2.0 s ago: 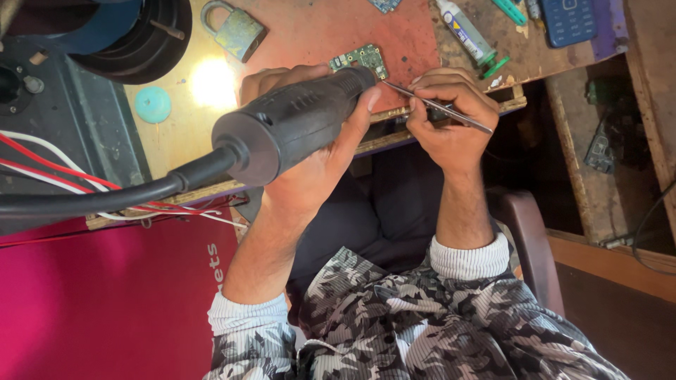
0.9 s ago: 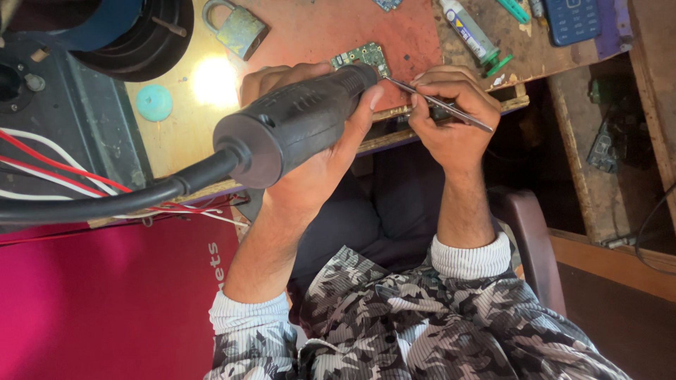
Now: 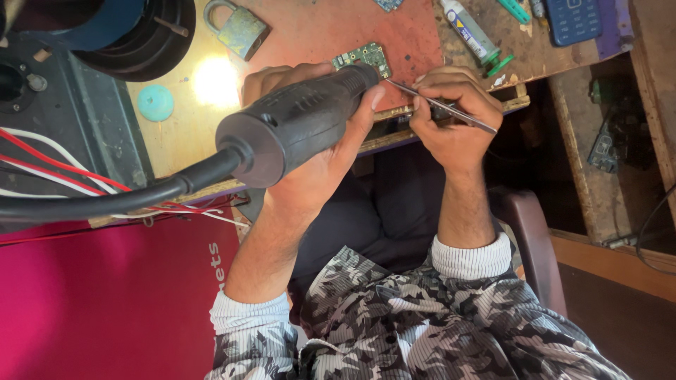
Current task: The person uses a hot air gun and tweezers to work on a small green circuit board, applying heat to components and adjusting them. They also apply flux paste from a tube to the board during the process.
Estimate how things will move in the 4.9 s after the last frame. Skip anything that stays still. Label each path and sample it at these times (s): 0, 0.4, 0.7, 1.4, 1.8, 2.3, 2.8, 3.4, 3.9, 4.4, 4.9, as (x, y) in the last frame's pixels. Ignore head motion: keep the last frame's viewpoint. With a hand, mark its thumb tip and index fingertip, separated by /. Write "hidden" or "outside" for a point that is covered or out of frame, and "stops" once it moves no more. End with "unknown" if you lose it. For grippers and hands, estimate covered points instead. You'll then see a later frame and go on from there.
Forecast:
black hot air gun: (297, 119) (297, 120) (297, 120) (297, 121) (300, 119) (298, 120) (302, 116) (305, 112) (305, 114) (308, 116) (314, 114)
left hand: (375, 89)/(331, 72) (374, 89)/(331, 71) (376, 91)/(336, 76) (374, 89)/(329, 70) (382, 91)/(338, 73) (376, 90)/(334, 72) (380, 90)/(335, 69) (379, 84)/(335, 66) (380, 86)/(345, 76) (385, 89)/(339, 69) (387, 87)/(342, 66)
right hand: (415, 95)/(425, 90) (412, 96)/(423, 91) (412, 96)/(423, 91) (412, 95)/(423, 90) (410, 95)/(422, 90) (410, 94)/(421, 89) (424, 85)/(437, 79) (421, 93)/(432, 86) (415, 95)/(424, 90) stops

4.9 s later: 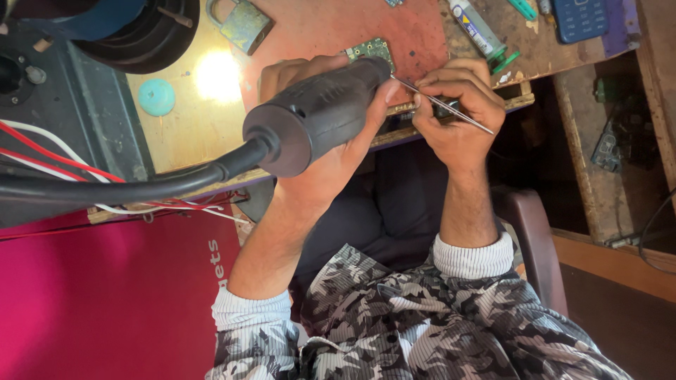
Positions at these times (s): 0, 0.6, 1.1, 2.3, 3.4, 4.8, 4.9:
black hot air gun: (316, 111) (312, 107) (311, 101) (284, 121) (264, 137) (271, 134) (271, 135)
left hand: (390, 84)/(345, 63) (385, 84)/(342, 65) (388, 81)/(342, 63) (370, 79)/(325, 65) (359, 81)/(311, 67) (364, 83)/(315, 64) (367, 84)/(315, 64)

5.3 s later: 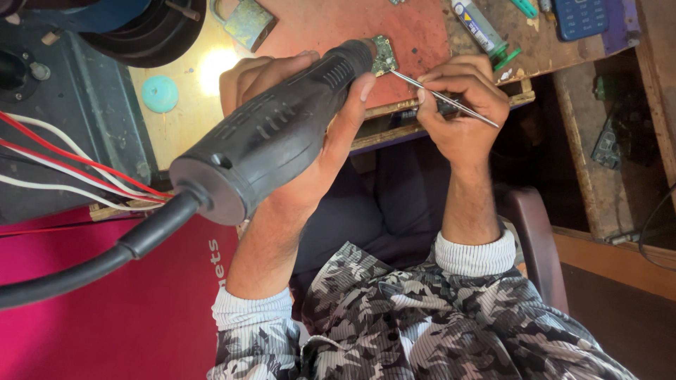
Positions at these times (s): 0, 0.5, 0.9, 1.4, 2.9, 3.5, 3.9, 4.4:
black hot air gun: (271, 130) (270, 130) (271, 130) (269, 130) (215, 140) (211, 144) (207, 144) (219, 155)
flux paste syringe with green plunger: (480, 25) (480, 25) (480, 25) (480, 25) (480, 25) (480, 25) (480, 25) (506, 14)
left hand: (368, 79)/(315, 57) (368, 79)/(315, 59) (367, 80)/(314, 59) (364, 84)/(324, 73) (334, 69)/(275, 54) (331, 74)/(270, 59) (332, 74)/(264, 54) (332, 81)/(246, 64)
right hand: (418, 89)/(428, 85) (419, 91)/(427, 86) (418, 89)/(426, 84) (420, 89)/(430, 83) (430, 91)/(446, 84) (414, 95)/(426, 92) (423, 89)/(437, 89) (504, 24)/outside

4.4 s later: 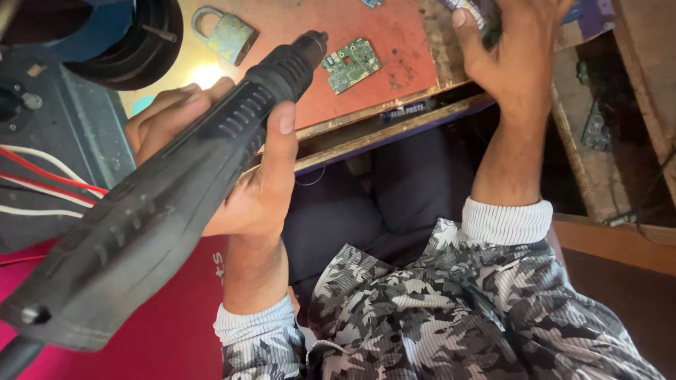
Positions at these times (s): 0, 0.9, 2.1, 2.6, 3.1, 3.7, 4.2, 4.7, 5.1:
black hot air gun: (177, 185) (166, 185) (167, 186) (164, 184) (162, 184) (159, 185) (158, 186) (154, 188) (148, 190)
flux paste syringe with green plunger: (468, 12) (420, 75) (431, 72) (451, 57) (472, 51) (472, 50) (470, 49) (475, 7) (466, 2)
left hand: (287, 99)/(195, 93) (285, 101)/(193, 93) (286, 101)/(205, 91) (284, 98)/(201, 91) (281, 99)/(197, 89) (279, 97)/(192, 91) (278, 102)/(190, 93) (273, 101)/(179, 93) (271, 100)/(172, 98)
right hand: (468, 22)/outside (447, 51)/(459, 70) (462, 47)/(472, 66) (491, 36)/(489, 55) (513, 35)/(504, 46) (513, 33)/(505, 47) (512, 32)/(504, 44) (498, 7)/(505, 17) (466, 20)/(488, 16)

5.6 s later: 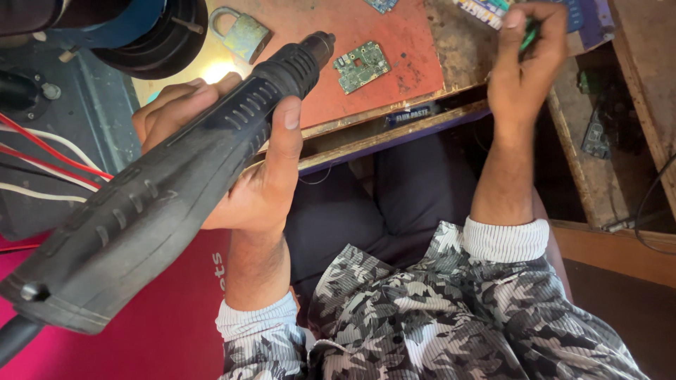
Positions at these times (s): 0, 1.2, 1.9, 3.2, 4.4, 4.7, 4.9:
flux paste syringe with green plunger: (489, 12) (502, 30) (443, 70) (435, 73) (433, 38) stops
left hand: (292, 97)/(203, 91) (294, 100)/(208, 93) (296, 99)/(216, 94) (296, 101)/(214, 92) (293, 103)/(207, 98) (292, 102)/(213, 93) (294, 99)/(207, 90)
right hand: (515, 13)/(516, 16) (552, 24)/(528, 33) (484, 44)/(482, 55) (474, 55)/(478, 61) unknown

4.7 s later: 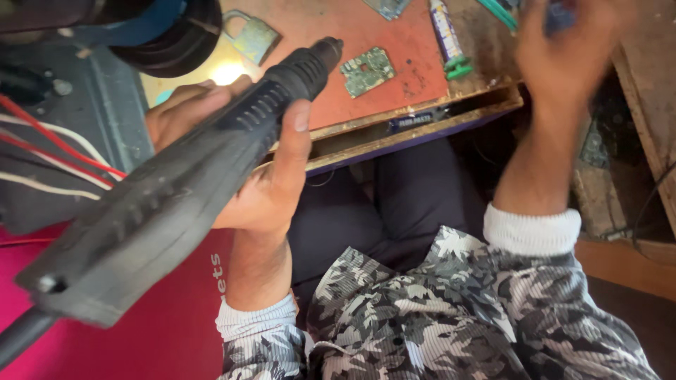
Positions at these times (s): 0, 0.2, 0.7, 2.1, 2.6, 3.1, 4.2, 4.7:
black hot air gun: (188, 177) (191, 171) (201, 169) (211, 177) (218, 177) (208, 179) (197, 184) (196, 183)
left hand: (303, 99)/(228, 87) (304, 96)/(223, 85) (315, 102)/(244, 87) (323, 99)/(251, 89) (328, 108)/(262, 94) (320, 106)/(250, 92) (312, 108)/(231, 96) (312, 106)/(229, 94)

